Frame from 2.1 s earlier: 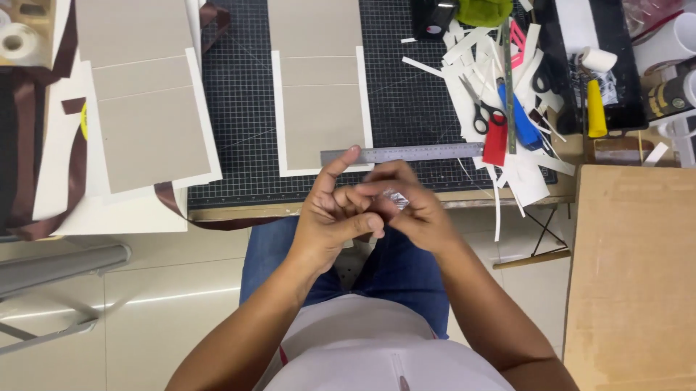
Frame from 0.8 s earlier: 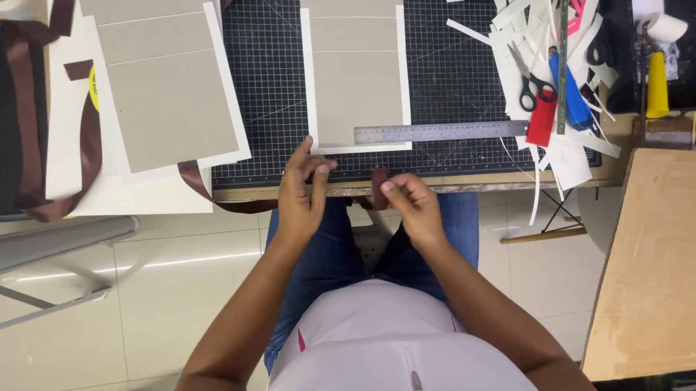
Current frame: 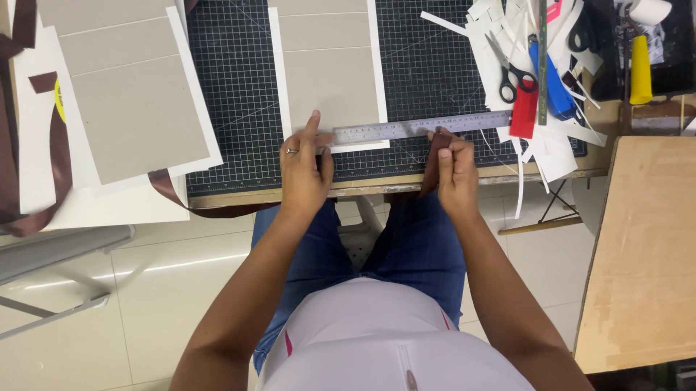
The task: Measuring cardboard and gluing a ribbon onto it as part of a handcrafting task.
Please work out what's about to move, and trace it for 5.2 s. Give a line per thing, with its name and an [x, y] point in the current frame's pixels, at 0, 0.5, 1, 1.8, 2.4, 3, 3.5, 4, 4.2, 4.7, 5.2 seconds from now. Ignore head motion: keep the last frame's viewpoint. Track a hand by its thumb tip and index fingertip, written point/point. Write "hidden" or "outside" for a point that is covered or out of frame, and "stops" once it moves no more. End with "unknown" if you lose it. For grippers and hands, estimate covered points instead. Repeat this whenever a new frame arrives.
left hand: [325, 150]/[317, 113] [334, 147]/[332, 111] [341, 147]/[337, 112] [343, 149]/[337, 114] [336, 148]/[335, 112] stops
right hand: [443, 148]/[445, 152] [458, 148]/[457, 150] [461, 151]/[462, 149] [459, 154]/[461, 153] [458, 150]/[458, 151] [455, 151]/[454, 153] [451, 152]/[451, 156] stops

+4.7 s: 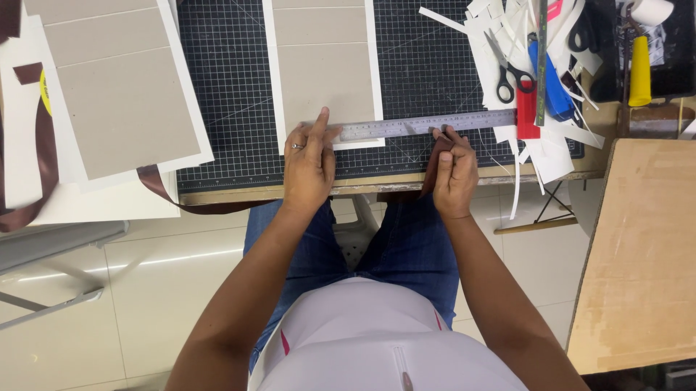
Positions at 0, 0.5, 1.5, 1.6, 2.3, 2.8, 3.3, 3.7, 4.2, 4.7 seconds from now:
brown satin ribbon: [432, 168] [432, 169] [431, 169] [431, 170] [357, 185] [335, 180] stops
left hand: [327, 144]/[326, 109] [327, 144]/[326, 108] [326, 143]/[326, 108] [326, 143]/[326, 108] [297, 147]/[288, 114] [311, 160]/[306, 128] [309, 159]/[304, 125] [306, 157]/[302, 124] [315, 161]/[315, 125] [315, 160]/[317, 125]
right hand: [444, 151]/[443, 155] [442, 152]/[442, 155] [442, 151]/[442, 155] [442, 151]/[441, 155] [363, 170]/[363, 174] [337, 159]/[340, 166] stops

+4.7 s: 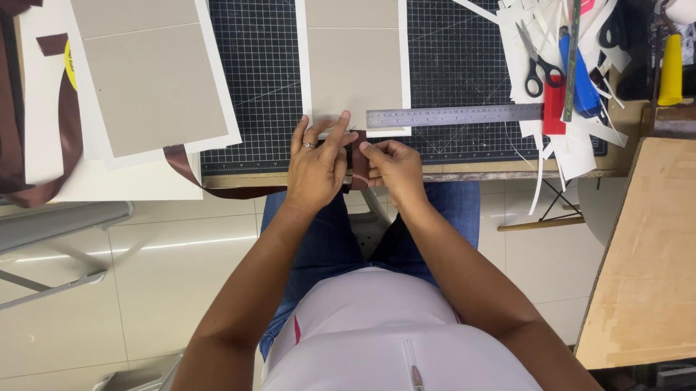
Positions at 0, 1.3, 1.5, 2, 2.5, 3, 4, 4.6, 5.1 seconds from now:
steel ruler: [465, 114] [465, 114] [465, 114] [465, 114] [465, 114] [465, 114] [464, 115] [467, 90] [467, 90]
small piece of clear tape: hidden hidden hidden hidden hidden hidden hidden [380, 128] [364, 146]
left hand: [340, 150]/[347, 114] [343, 138]/[334, 98] [352, 130]/[335, 87] [327, 124]/[302, 94] [326, 135]/[307, 108] [330, 137]/[306, 109] [317, 133]/[303, 101] [329, 125]/[322, 86] [363, 151]/[367, 89]
right hand: [361, 146]/[365, 152] [375, 188]/[382, 182] [375, 188]/[383, 181] [480, 58]/[489, 63] outside outside [452, 118]/[478, 69] [419, 113]/[381, 128] [397, 127]/[370, 145]

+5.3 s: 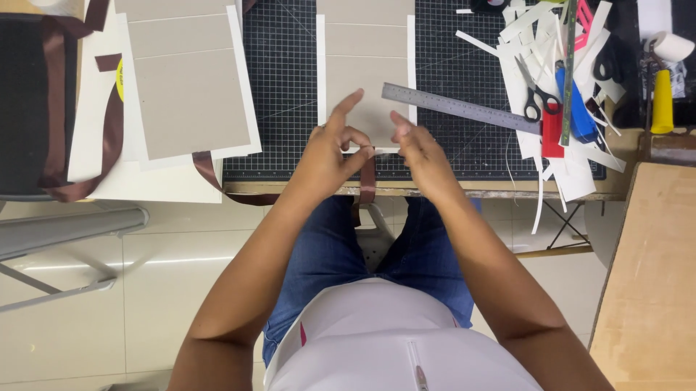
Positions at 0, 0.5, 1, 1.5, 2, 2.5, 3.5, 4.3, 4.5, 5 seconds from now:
brown satin ribbon: [368, 187] [368, 187] [368, 187] [368, 187] [368, 187] [368, 187] [368, 187] [368, 187] [368, 187] [354, 184]
steel ruler: [471, 111] [471, 111] [471, 111] [471, 111] [471, 111] [471, 111] [471, 111] [499, 84] [499, 90] [499, 90]
left hand: [366, 154]/[360, 94] [362, 149]/[346, 96] [354, 142]/[336, 95] [355, 143]/[341, 96] [355, 143]/[348, 96] [344, 137]/[316, 91] [356, 136]/[321, 91] [345, 142]/[319, 108] [351, 130]/[322, 104] [334, 102]/[294, 59]
right hand: [408, 123]/[388, 126] [383, 146]/[383, 141] [377, 138]/[382, 137] [376, 140]/[381, 139] [376, 142]/[380, 141] [373, 141]/[396, 111] [387, 133]/[399, 103] [474, 93]/[488, 80] [405, 120]/[427, 94] [406, 119]/[417, 109]

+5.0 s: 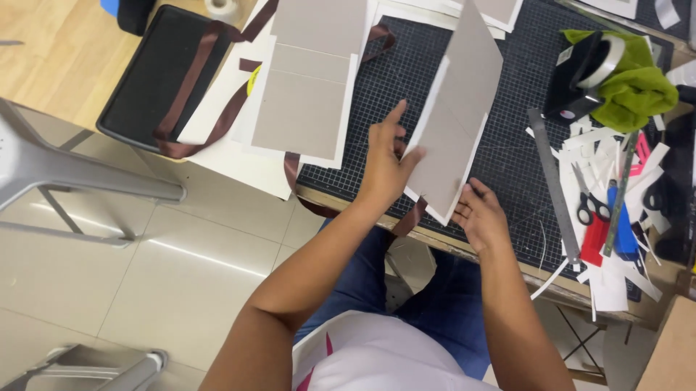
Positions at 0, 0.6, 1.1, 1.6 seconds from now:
grey cardboard panel with white border: [457, 109] [369, 87] [313, 56] [312, 43]
brown satin ribbon: [407, 225] [334, 216] [282, 186] [195, 165]
left hand: [418, 152]/[399, 110] [314, 147]/[282, 107] [251, 114]/[222, 84] [289, 98]/[313, 48]
right hand: [465, 186]/[474, 181] [417, 109]/[422, 98] [348, 59]/[356, 48] [347, 6]/[304, 8]

